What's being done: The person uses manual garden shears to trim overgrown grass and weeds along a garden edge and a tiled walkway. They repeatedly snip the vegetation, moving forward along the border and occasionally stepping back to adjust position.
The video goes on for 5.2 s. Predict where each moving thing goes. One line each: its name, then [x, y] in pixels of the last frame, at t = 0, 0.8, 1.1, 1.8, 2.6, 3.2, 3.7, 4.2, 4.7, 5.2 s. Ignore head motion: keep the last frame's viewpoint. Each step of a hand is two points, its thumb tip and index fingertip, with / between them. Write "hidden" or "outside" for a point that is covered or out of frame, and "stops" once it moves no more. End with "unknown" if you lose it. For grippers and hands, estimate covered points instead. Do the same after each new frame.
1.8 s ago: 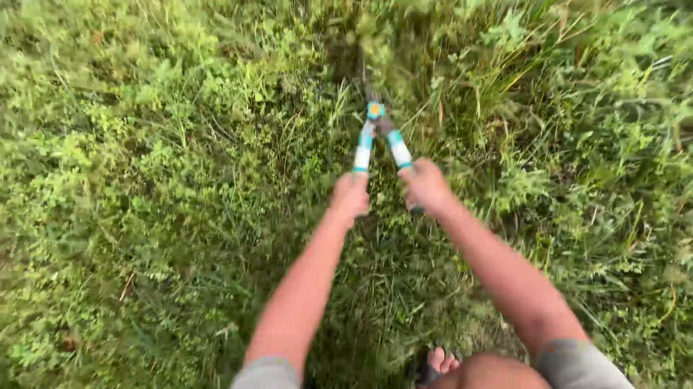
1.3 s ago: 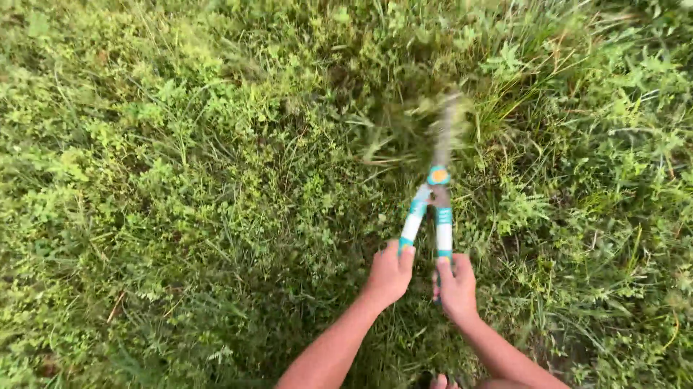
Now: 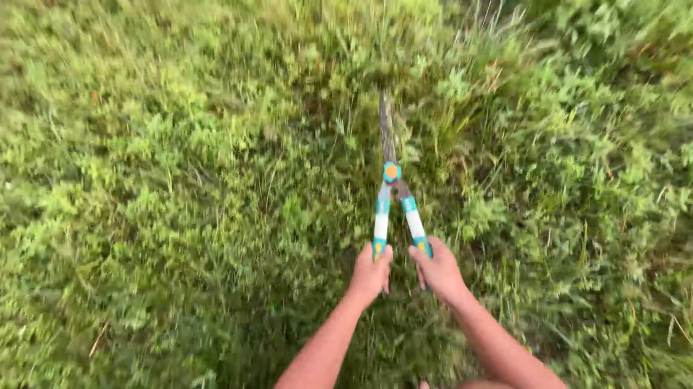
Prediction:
teal and white garden shears: [392, 174] [516, 167] [539, 152] [524, 116] [517, 103] [499, 113] [380, 109] [354, 133] [389, 89] [435, 119]
left hand: [388, 247]/[390, 255] [460, 205]/[453, 215] [500, 193]/[491, 199] [455, 138]/[447, 147] [472, 133]/[463, 142] [429, 119]/[421, 131] [369, 158]/[370, 167] [347, 188]/[351, 197] [370, 133]/[370, 143] [405, 162]/[400, 170]
right hand: [412, 250]/[415, 248] [537, 242]/[539, 243] [538, 221]/[542, 221] [558, 179]/[557, 180] [527, 166]/[529, 169] [538, 179]/[532, 185] [394, 155]/[399, 160] [377, 175]/[381, 184] [403, 137]/[404, 148] [452, 171]/[454, 181]

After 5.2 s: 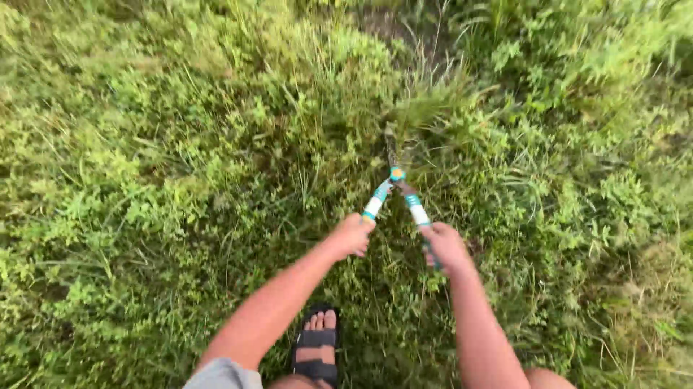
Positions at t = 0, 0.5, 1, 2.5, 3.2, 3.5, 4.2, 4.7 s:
teal and white garden shears: [397, 175] [434, 153] hidden outside outside outside outside outside
left hand: [372, 222]/[368, 228] [360, 281]/[346, 263] unknown
right hand: [418, 230]/[420, 235] [411, 289]/[408, 301] unknown

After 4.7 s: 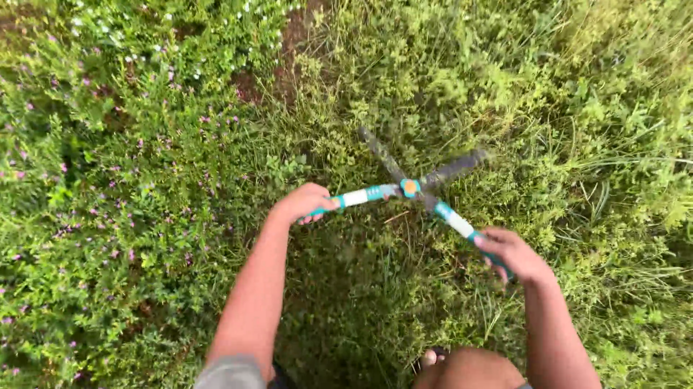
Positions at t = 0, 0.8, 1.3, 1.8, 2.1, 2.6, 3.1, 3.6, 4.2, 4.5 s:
teal and white garden shears: [410, 189] [463, 153] [518, 166] [475, 124] [481, 165] [488, 146] [449, 118] [397, 78] [439, 44] [372, 128]
left hand: [334, 204]/[330, 208] [436, 212]/[431, 222] [480, 235]/[474, 238] [446, 178]/[442, 188] [402, 194]/[392, 202] [412, 152]/[406, 155] [386, 158]/[375, 157] [363, 141]/[362, 145] [402, 107]/[399, 118] [308, 171]/[299, 178]
right hand: [476, 243]/[472, 245] [470, 218]/[466, 227] [510, 244]/[502, 251] [478, 190]/[472, 194] [527, 241]/[521, 234] [532, 200]/[527, 207] [479, 177]/[474, 178] [409, 132]/[406, 138] [439, 109]/[437, 117] [437, 157]/[439, 158]

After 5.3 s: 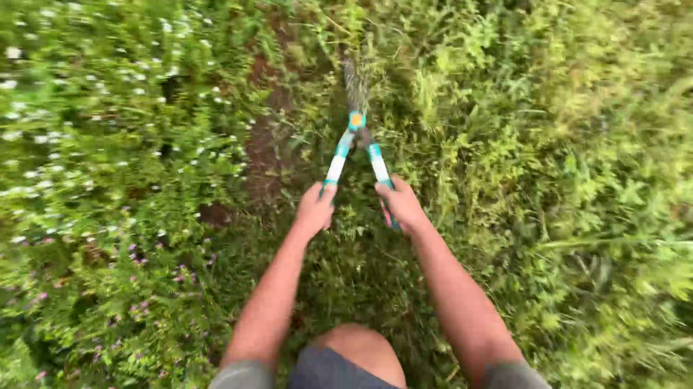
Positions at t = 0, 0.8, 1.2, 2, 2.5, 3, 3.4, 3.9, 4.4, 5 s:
teal and white garden shears: [357, 122] [476, 147] [484, 226] [554, 233] [604, 216] [665, 256] [608, 258] [635, 250] outside [660, 338]
left hand: [332, 189]/[329, 188] [438, 201]/[430, 206] [406, 234]/[398, 236] [491, 275]/[483, 275] [531, 253]/[514, 238] [580, 282]/[563, 281] [538, 289]/[531, 289] [579, 271]/[556, 264] [634, 378]/[610, 365] [606, 360]/[596, 360]
right hand: [376, 188]/[381, 194] [470, 209]/[470, 212] [522, 300]/[515, 298] [524, 298]/[519, 298] [567, 283]/[562, 282] [604, 310]/[594, 309] [578, 318]/[570, 316] [579, 291]/[571, 290] outside outside

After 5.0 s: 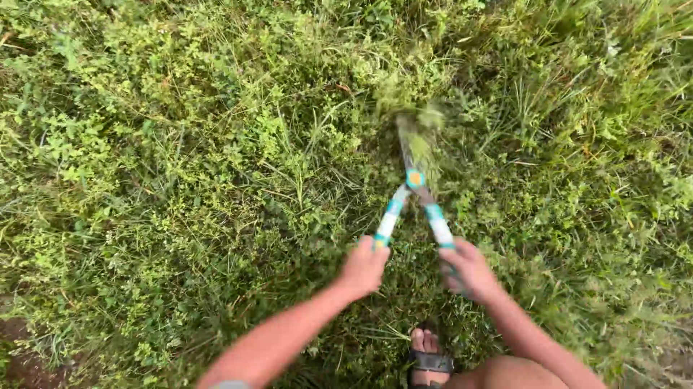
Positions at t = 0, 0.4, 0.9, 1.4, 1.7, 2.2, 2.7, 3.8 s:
teal and white garden shears: [416, 180] [396, 184] [402, 152] [380, 155] [375, 132] [377, 127] [383, 119] [317, 88]
left hand: [385, 249]/[385, 252] [325, 223]/[324, 225] [332, 198]/[330, 197] [322, 210]/[323, 214] [375, 205]/[374, 211] [368, 193]/[369, 196] [343, 188]/[339, 191] [298, 156]/[302, 162]
right hand: [441, 250]/[437, 252] [467, 228]/[466, 228] [471, 203]/[470, 201] [442, 209]/[444, 209] [405, 201]/[408, 204] [414, 189]/[415, 192] [437, 189]/[438, 185] [380, 141]/[380, 138]

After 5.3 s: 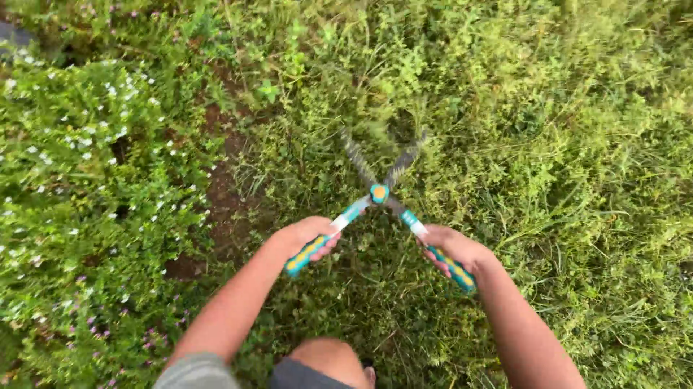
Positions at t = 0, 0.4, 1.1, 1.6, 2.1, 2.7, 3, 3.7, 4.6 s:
teal and white garden shears: [379, 194] [372, 176] [309, 171] [298, 93] [351, 135] [402, 151] [447, 162] [413, 146] [471, 99]
left hand: [339, 231]/[338, 238] [331, 206]/[324, 216] [322, 217]/[324, 225] [299, 138]/[303, 148] [314, 179]/[317, 185] [358, 191]/[356, 199] [412, 188]/[412, 198] [393, 188]/[392, 196] [468, 138]/[468, 151]
right hand: [417, 237]/[414, 244] [409, 223]/[406, 227] [335, 208]/[338, 213] [317, 141]/[319, 143] [388, 182]/[384, 188] [460, 181]/[460, 189] [478, 205]/[471, 209] [448, 184]/[442, 192] [485, 144]/[477, 146]

